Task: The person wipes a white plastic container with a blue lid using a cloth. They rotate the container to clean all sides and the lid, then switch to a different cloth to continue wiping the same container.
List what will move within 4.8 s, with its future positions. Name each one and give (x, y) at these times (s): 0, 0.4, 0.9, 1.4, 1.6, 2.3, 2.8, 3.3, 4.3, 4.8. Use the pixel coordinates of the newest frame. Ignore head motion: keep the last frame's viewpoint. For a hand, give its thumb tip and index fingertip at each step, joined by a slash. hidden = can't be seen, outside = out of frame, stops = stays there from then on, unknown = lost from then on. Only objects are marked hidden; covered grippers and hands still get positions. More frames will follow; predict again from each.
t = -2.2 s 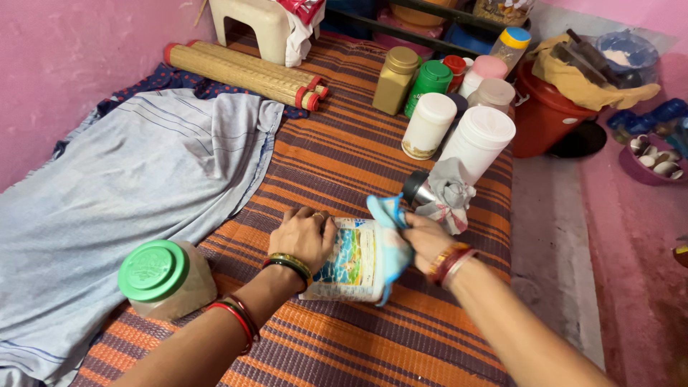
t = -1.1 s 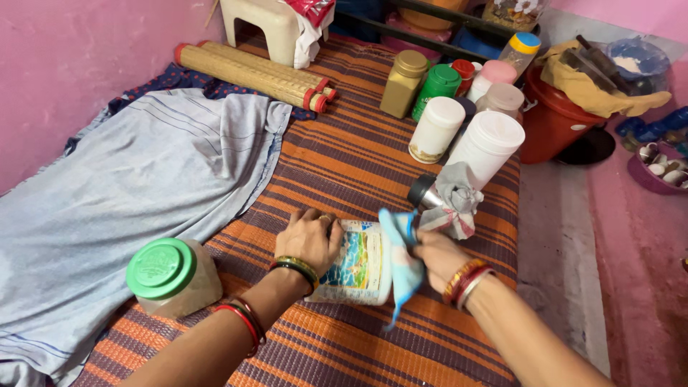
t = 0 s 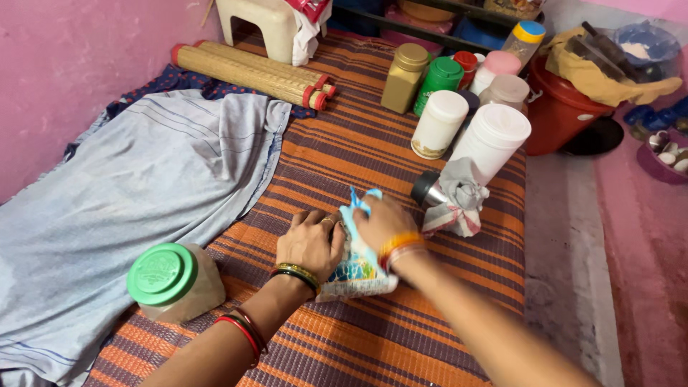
white plastic container with blue lid: (350, 263) (346, 259) (349, 269) (348, 257) (359, 251) (368, 267) (349, 269) (345, 275) (358, 270) (362, 273)
light blue cloth: (362, 228) (367, 249) (344, 247) (386, 251) (399, 276) (398, 262) (372, 260) (340, 242) (360, 280) (351, 237)
left hand: (341, 226)/(337, 217) (340, 223)/(336, 218) (316, 234)/(307, 219) (311, 213)/(334, 234) (353, 224)/(332, 204) (368, 204)/(347, 188) (351, 216)/(370, 202) (310, 195)/(339, 215) (335, 209)/(355, 218) (334, 209)/(352, 221)
right hand: (355, 210)/(365, 198) (362, 269)/(364, 236) (335, 246)/(338, 226) (386, 218)/(390, 212) (403, 247)/(408, 231) (409, 250)/(413, 232) (372, 231)/(402, 193) (333, 224)/(341, 191) (379, 302)/(351, 280) (341, 280)/(340, 253)

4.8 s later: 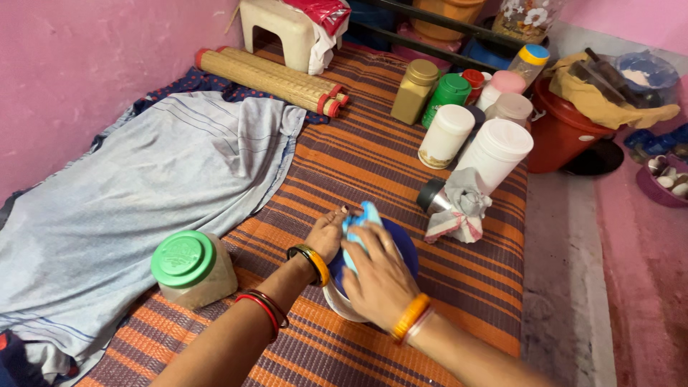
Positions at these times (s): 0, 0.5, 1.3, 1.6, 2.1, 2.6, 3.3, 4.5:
white plastic container with blue lid: (368, 271) (373, 274) (378, 275) (377, 277) (381, 278) (385, 281) (392, 279) (397, 281)
light blue cloth: (361, 233) (331, 259) (341, 252) (386, 243) (399, 267) (405, 282) (422, 288) (377, 267)
left hand: (345, 209)/(361, 221) (315, 211)/(354, 227) (320, 201)/(360, 225) (345, 208)/(366, 225) (365, 225)/(371, 230) (367, 234)/(373, 236) (370, 234)/(374, 238) (366, 236)/(381, 240)
right hand: (351, 272)/(350, 247) (340, 283)/(330, 281) (347, 285)/(339, 283) (381, 223)/(377, 216) (400, 261)/(402, 230) (416, 293)/(401, 292) (438, 300)/(428, 309) (382, 287)/(373, 283)

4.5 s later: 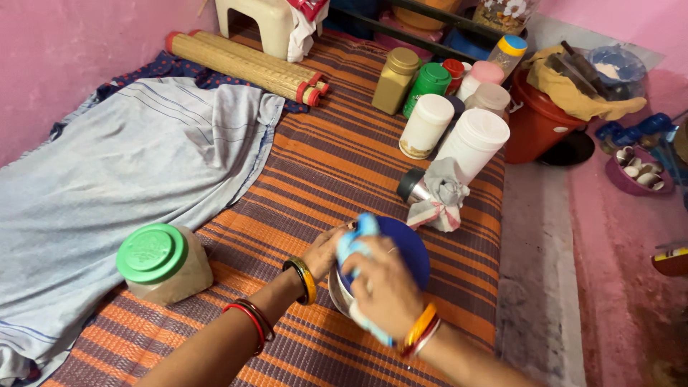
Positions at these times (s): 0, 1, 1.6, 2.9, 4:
white plastic container with blue lid: (378, 271) (380, 273) (378, 274) (384, 275) (339, 264)
light blue cloth: (357, 258) (388, 261) (406, 262) (370, 262) (365, 249)
left hand: (347, 227)/(363, 231) (355, 227)/(365, 233) (358, 227)/(366, 228) (359, 224)/(375, 226) (359, 290)/(354, 206)
right hand: (362, 277)/(353, 274) (390, 269)/(388, 232) (411, 260)/(405, 235) (381, 296)/(363, 283) (373, 252)/(360, 226)

